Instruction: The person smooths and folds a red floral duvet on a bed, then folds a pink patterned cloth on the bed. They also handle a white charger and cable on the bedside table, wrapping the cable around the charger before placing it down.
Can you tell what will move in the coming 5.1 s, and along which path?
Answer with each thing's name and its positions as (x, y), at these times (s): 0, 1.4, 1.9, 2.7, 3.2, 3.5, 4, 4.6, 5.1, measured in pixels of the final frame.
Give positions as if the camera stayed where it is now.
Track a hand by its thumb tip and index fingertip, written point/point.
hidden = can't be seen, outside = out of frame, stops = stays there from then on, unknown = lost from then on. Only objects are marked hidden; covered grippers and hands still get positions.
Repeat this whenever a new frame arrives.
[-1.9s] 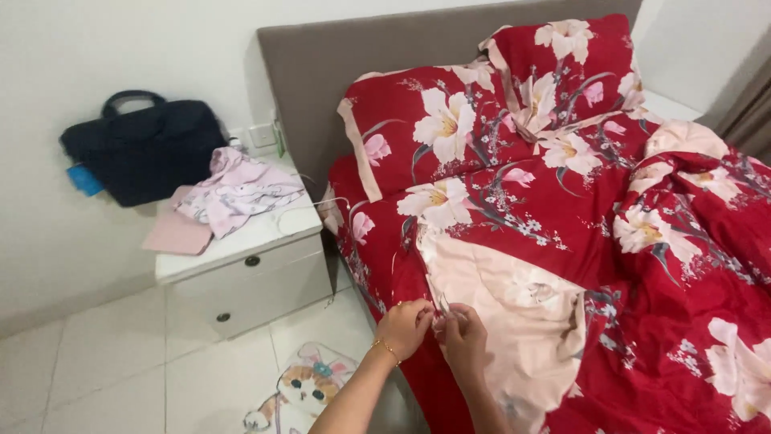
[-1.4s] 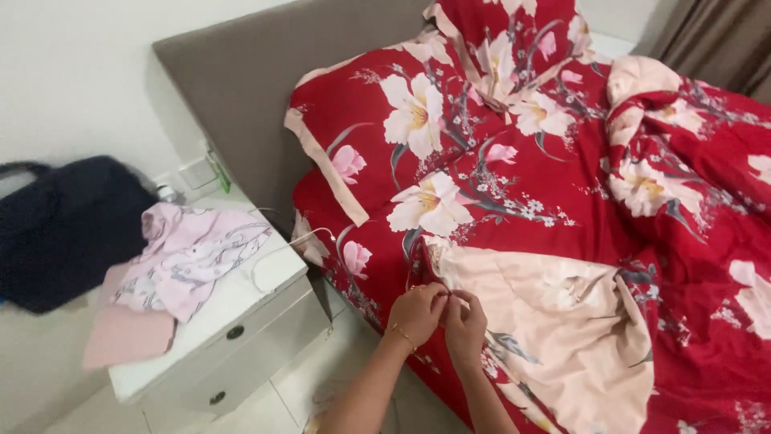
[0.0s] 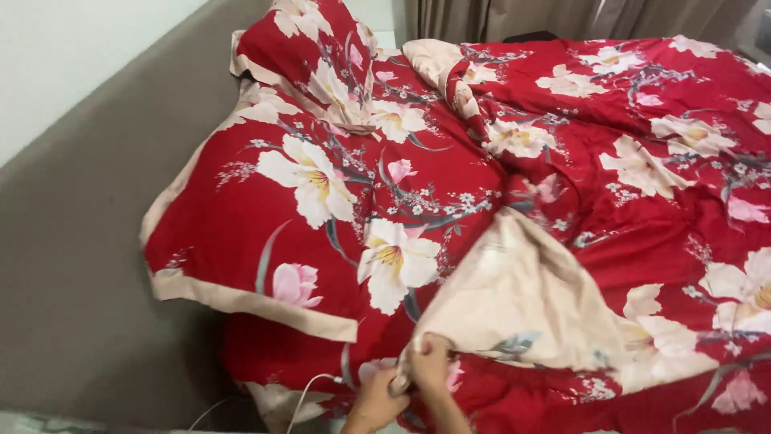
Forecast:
red floral duvet: (602, 205) (648, 272) (651, 274) (662, 286) (682, 288) (653, 309) (628, 333) (627, 322) (655, 311)
left hand: (402, 398)/(407, 389) (401, 427)/(409, 433) (432, 401)/(432, 402) (481, 392)/(475, 404) (488, 399)/(484, 409) (482, 401)/(479, 406) (471, 389)/(464, 385) (463, 369)/(458, 367) (491, 371)/(482, 375)
right hand: (414, 349)/(419, 347) (426, 433)/(444, 413) outside/(494, 419) (594, 413)/(589, 409) outside outside (556, 419)/(581, 403) (627, 399)/(621, 422) (606, 418)/(634, 415)

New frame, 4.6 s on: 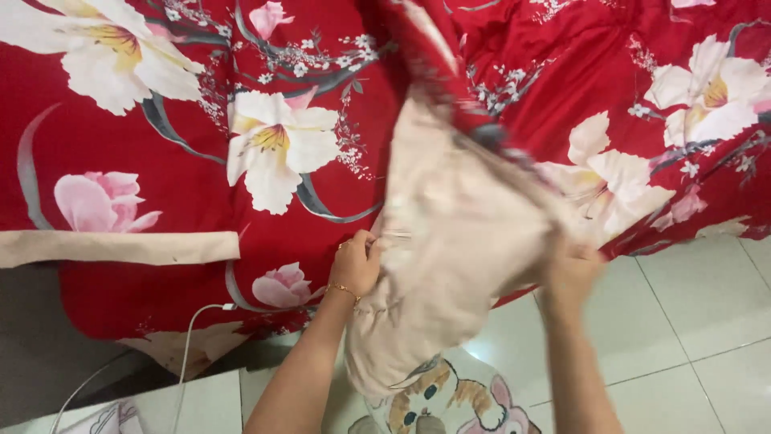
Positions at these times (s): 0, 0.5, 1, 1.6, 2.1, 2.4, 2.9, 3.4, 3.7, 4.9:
red floral duvet: (554, 139) (585, 118) (525, 119) (474, 122) (483, 130) (499, 130) (495, 140) (483, 155) (473, 157) (497, 155)
left hand: (378, 245)/(374, 245) (410, 239)/(402, 246) (302, 297)/(299, 316) (264, 228)/(290, 246) (268, 248)/(229, 223) (333, 255)/(314, 220) (398, 260)/(398, 222) (460, 257)/(455, 226) (461, 244)/(452, 215) (498, 257)/(490, 244)
right hand: (555, 227)/(550, 253) (534, 254)/(562, 243) (426, 237)/(429, 231) (314, 307)/(304, 294) (435, 285)/(441, 275) (486, 290)/(494, 284) (539, 279)/(550, 278) (557, 267)/(575, 267) (566, 280)/(565, 272) (594, 254)/(605, 251)

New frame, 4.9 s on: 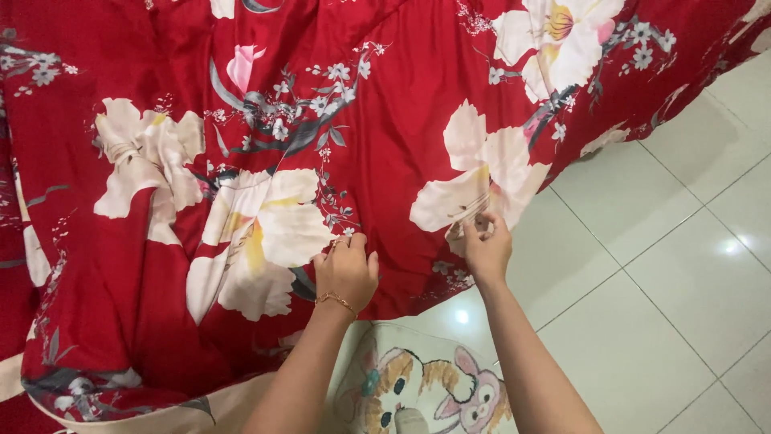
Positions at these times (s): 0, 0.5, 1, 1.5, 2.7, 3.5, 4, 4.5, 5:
red floral duvet: (337, 151) (331, 141) (333, 120) (353, 99) (386, 79) (410, 87) (411, 88) (396, 82) (366, 83)
left hand: (374, 258)/(364, 247) (390, 247)/(381, 238) (427, 259)/(418, 248) (504, 240)/(497, 229) (528, 165)/(528, 159) (581, 145)/(577, 152) (566, 163)/(557, 156) (541, 172)/(534, 152) (438, 179)/(414, 145)
right hand: (468, 222)/(480, 214) (546, 246)/(543, 243) (619, 278)/(613, 275) (675, 275)/(688, 269) (578, 109)/(575, 132) (689, 166)/(680, 167) (683, 145)/(670, 145) (654, 113)/(643, 112) (515, 115)/(508, 114)

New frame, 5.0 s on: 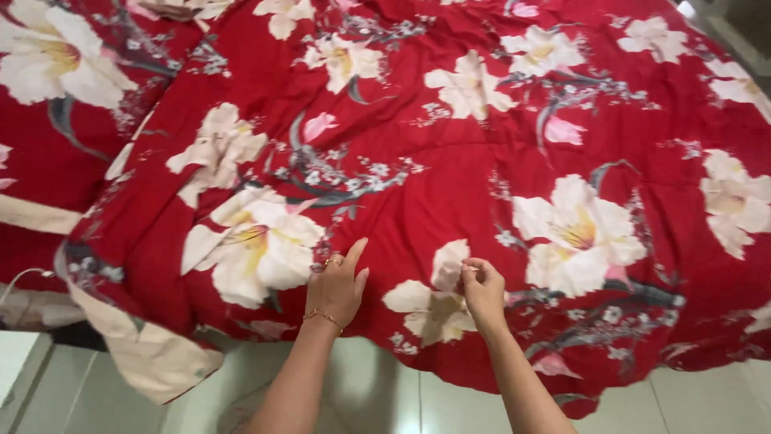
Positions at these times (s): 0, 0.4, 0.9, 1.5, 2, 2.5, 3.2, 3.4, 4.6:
red floral duvet: (422, 187) (422, 187) (311, 143) (304, 123) (363, 132) (374, 140) (296, 144) (276, 153) (292, 172)
left hand: (365, 272)/(364, 239) (212, 255)/(199, 233) (87, 259)/(80, 268) (236, 269)/(232, 266) (207, 248)/(195, 232) (220, 257)/(223, 252) (110, 294)/(126, 298) (107, 304)/(119, 297) (102, 263)/(111, 265)
right hand: (465, 266)/(462, 262) (370, 246)/(367, 244) (281, 227)/(275, 233) (224, 196)/(257, 196) (359, 238)/(360, 237) (340, 241)/(352, 236) (239, 260)/(266, 247) (224, 274)/(253, 257) (199, 322)/(212, 319)

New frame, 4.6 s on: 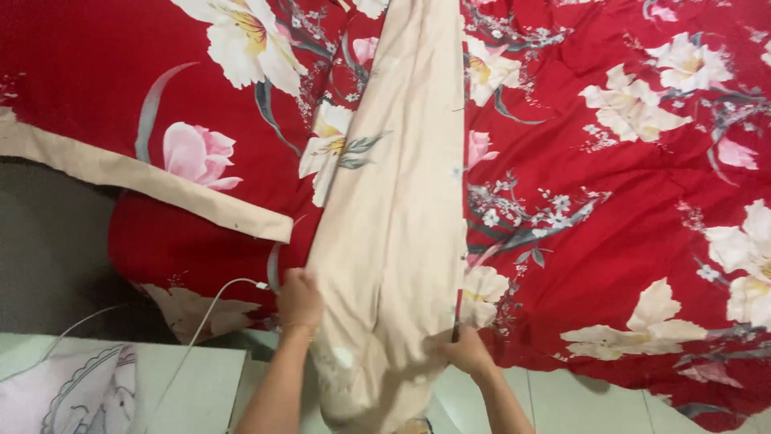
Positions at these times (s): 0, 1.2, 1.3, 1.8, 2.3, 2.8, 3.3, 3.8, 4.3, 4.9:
red floral duvet: (542, 193) (566, 174) (565, 174) (599, 128) stops
left hand: (306, 275)/(306, 276) (330, 303)/(331, 303) (326, 304)/(325, 303) (361, 301)/(329, 281) (575, 318)/(561, 284) outside outside outside outside outside
right hand: (430, 347)/(435, 343) (505, 332)/(500, 337) (505, 329)/(506, 332) (585, 344)/(575, 345) outside/(758, 346) outside outside outside outside outside

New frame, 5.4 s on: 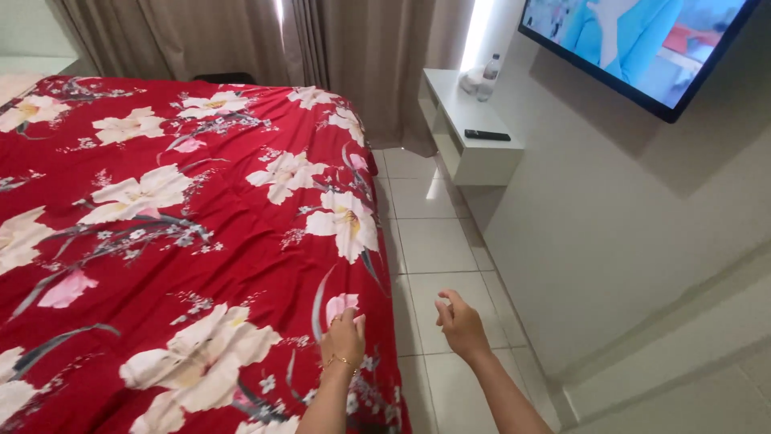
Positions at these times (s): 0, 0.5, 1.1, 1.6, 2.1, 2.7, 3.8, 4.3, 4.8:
red floral duvet: (187, 241) (187, 241) (187, 241) (187, 241) (181, 237) (208, 218) (253, 247) (257, 277) (257, 280)
left hand: (362, 317)/(357, 314) (391, 256)/(387, 259) (380, 215)/(372, 216) (347, 215)/(338, 217) (337, 242)/(322, 242) (350, 253)/(355, 255) (377, 400)/outside outside outside/(397, 433)
right hand: (440, 302)/(438, 296) (451, 232)/(446, 231) (415, 182)/(409, 183) (380, 170)/(377, 175) (355, 216)/(337, 215) (348, 224)/(344, 230) (360, 326)/(342, 322) (368, 312)/(372, 318) (372, 355)/(338, 350)

